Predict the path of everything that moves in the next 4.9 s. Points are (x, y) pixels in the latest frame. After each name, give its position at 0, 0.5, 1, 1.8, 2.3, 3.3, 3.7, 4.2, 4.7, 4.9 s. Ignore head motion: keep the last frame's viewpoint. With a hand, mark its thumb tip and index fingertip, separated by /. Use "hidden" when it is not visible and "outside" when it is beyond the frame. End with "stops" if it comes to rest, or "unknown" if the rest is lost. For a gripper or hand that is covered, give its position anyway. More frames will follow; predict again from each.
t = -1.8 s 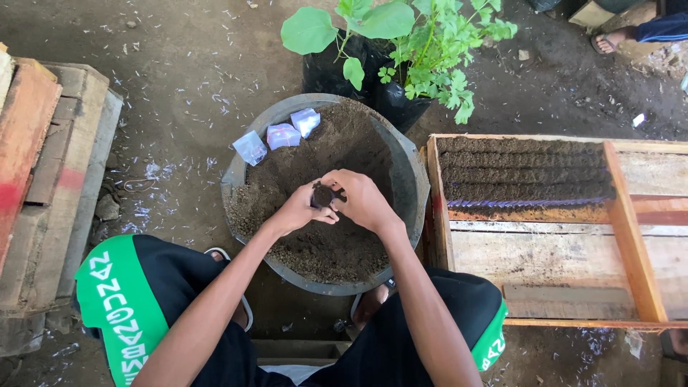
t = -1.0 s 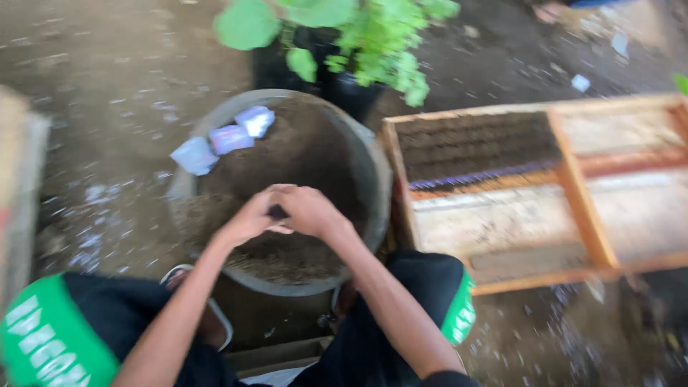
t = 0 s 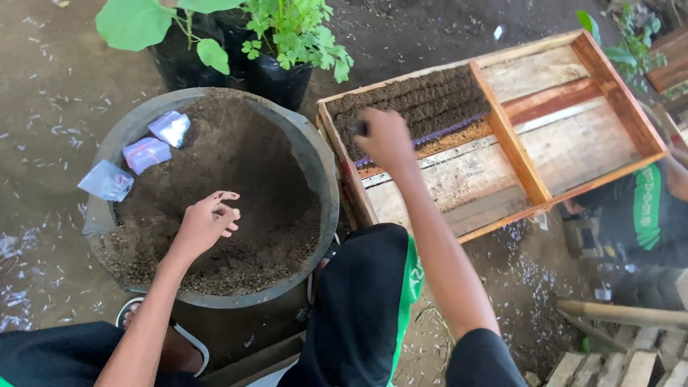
small purple plastic seedling bag: (360, 128) (365, 167) (363, 164) (355, 173) stops
small purple plastic seedling bag: (106, 181) (106, 181) (106, 181) (171, 185) (226, 224) (213, 210) (220, 216) (217, 200) (224, 195) (220, 194)
left hand: (236, 211)/(238, 198) (236, 213)/(240, 201) (231, 206)/(234, 195) (167, 193)/(167, 197) (221, 221)/(217, 227) (217, 214)/(210, 223) (213, 211)/(208, 223) (216, 207)/(214, 217) (222, 200)/(217, 202) (213, 206)/(212, 205)
right hand: (357, 147)/(361, 138) (365, 175)/(370, 173) (365, 170)/(367, 161) (234, 188)/(223, 168) (227, 208)/(234, 219) (210, 227)/(224, 231) (225, 204)/(231, 210) (223, 201)/(229, 200) (227, 200)/(233, 201) (225, 195)/(232, 199)

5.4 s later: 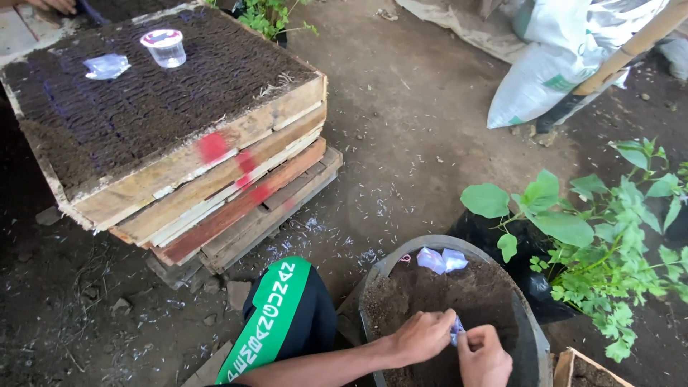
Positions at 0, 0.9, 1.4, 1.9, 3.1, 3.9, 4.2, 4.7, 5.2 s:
small purple plastic seedling bag: (457, 330) (443, 331) (437, 324) (437, 330) (439, 334) (441, 343) (441, 333) (442, 335) (440, 347)
left hand: (453, 328)/(449, 330) (439, 321)/(434, 329) (430, 316)/(427, 324) (438, 323)/(429, 328) (440, 325)/(443, 325) (449, 366)/(438, 355) (446, 347)/(446, 341) (445, 349)/(443, 341) (440, 365)/(436, 359)
right hand: (460, 336)/(467, 342) (455, 326)/(456, 335) (409, 343)/(414, 351) (424, 374)/(429, 360) (444, 346)/(445, 341) (451, 352)/(449, 349) (448, 350)/(456, 339) (408, 372)/(417, 360) (465, 349)/(462, 337)

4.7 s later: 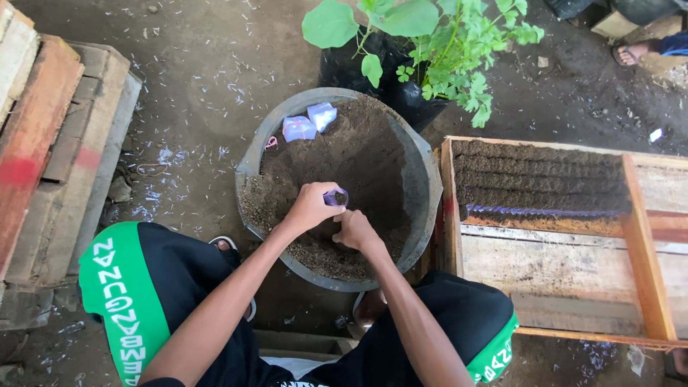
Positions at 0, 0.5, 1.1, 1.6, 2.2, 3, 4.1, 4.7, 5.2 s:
small purple plastic seedling bag: (335, 198) (339, 208) (339, 205) (332, 197) (331, 202) (334, 208) (475, 213) (469, 211) (469, 211)
left hand: (344, 207)/(339, 201) (345, 223)/(339, 220) (355, 223)/(350, 215) (343, 213)/(344, 203) (335, 212)/(341, 201) (334, 217)/(346, 185) (348, 203)/(345, 187) (349, 194)/(350, 183) (331, 117)/(320, 96)
right hand: (331, 238)/(335, 223) (354, 201)/(348, 192) (365, 187)/(360, 180) (327, 233)/(338, 226) (350, 198)/(343, 186) (340, 223)/(333, 201) (474, 222)/(480, 225) (480, 205)/(487, 200) (393, 163)/(393, 159)

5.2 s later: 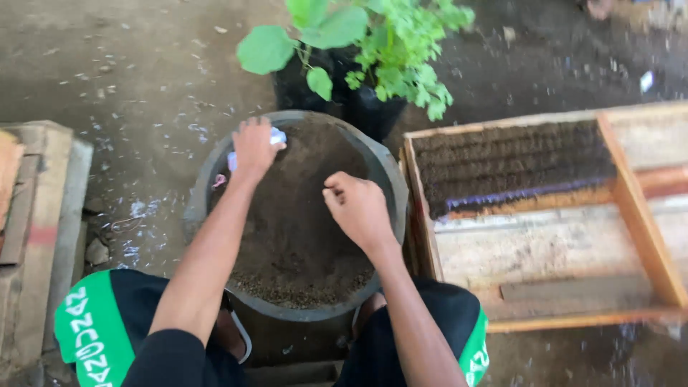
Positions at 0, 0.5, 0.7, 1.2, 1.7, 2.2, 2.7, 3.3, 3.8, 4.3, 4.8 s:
small purple plastic seedling bag: hidden hidden hidden (314, 209) (314, 195) (300, 199) (295, 187) (295, 196) (293, 192) (290, 194) (296, 201)
thin bunch of flat purple plastic bags: hidden hidden (256, 141) (309, 215) (256, 188) (244, 190) (232, 192) stops
left hand: (280, 144)/(265, 126) (264, 140)/(260, 141) (264, 133)/(256, 138) (312, 198)/(308, 203) (250, 177)/(252, 178) (276, 179)/(275, 181) (287, 192)/(291, 204) (292, 203)/(287, 196) (290, 196)/(283, 206) (283, 197)/(281, 196) (292, 204)/(297, 202)
right hand: (328, 188)/(327, 184) (330, 178)/(323, 178) (340, 177)/(334, 175) (316, 203)/(317, 201) (323, 193)/(319, 191) (308, 188)/(309, 201) (297, 190)/(300, 211) (299, 203)/(299, 207) (302, 196)/(301, 198) (302, 201)/(305, 200) (306, 201)/(308, 196)

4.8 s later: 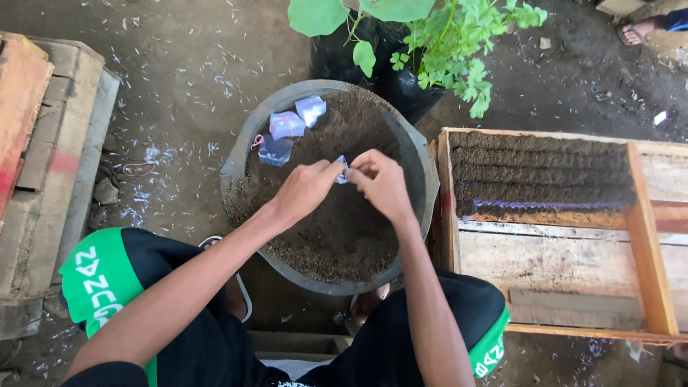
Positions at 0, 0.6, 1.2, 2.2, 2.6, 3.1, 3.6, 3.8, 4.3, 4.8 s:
small purple plastic seedling bag: (341, 170) (339, 178) (333, 190) (329, 189) (333, 186) (335, 184) (343, 183) (354, 190) (345, 182) (352, 182)
left hand: (335, 173)/(341, 172) (334, 168)/(327, 178) (328, 183)/(323, 189) (327, 178)/(334, 179) (332, 178)/(340, 178) (333, 174)/(341, 173) (340, 176)/(347, 175) (351, 180)/(358, 180) (346, 174)/(356, 176) (360, 201)/(360, 165)
right hand: (352, 171)/(355, 167) (323, 200)/(342, 185) (322, 228)/(324, 211) (361, 196)/(361, 179) (364, 197)/(362, 191) (362, 204)/(359, 201) (550, 231)/(543, 213) (378, 177)/(388, 159) (354, 186)/(359, 181) (368, 179)/(366, 173)

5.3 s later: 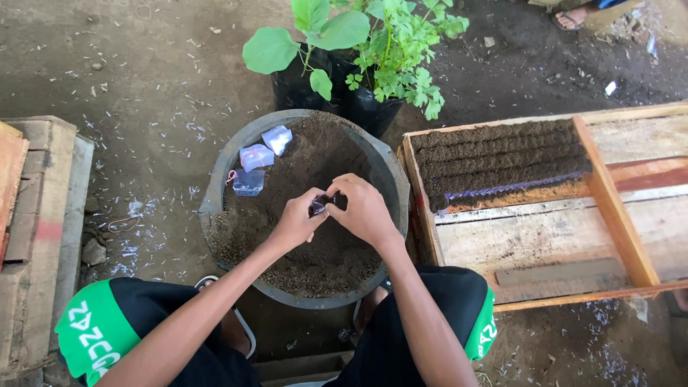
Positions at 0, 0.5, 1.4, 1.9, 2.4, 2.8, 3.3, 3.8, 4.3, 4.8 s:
small purple plastic seedling bag: (319, 204) (316, 208) (309, 200) (308, 204) (312, 211) (310, 208) (307, 217) (307, 207) (296, 199) (306, 206)
left hand: (328, 210)/(329, 202) (327, 213)/(328, 205) (320, 207)/(319, 202) (317, 212)/(317, 206) (319, 221)/(315, 220) (318, 217)/(311, 218) (317, 223)/(310, 227) (319, 218)/(317, 215) (308, 208)/(308, 209) (314, 214)/(313, 210)
right hand: (331, 207)/(329, 196) (322, 211)/(323, 206) (303, 240)/(321, 229) (320, 225)/(319, 218) (321, 202)/(315, 196) (327, 208)/(321, 201) (300, 213)/(307, 213) (322, 196)/(322, 191) (305, 247)/(318, 230) (331, 220)/(332, 213)

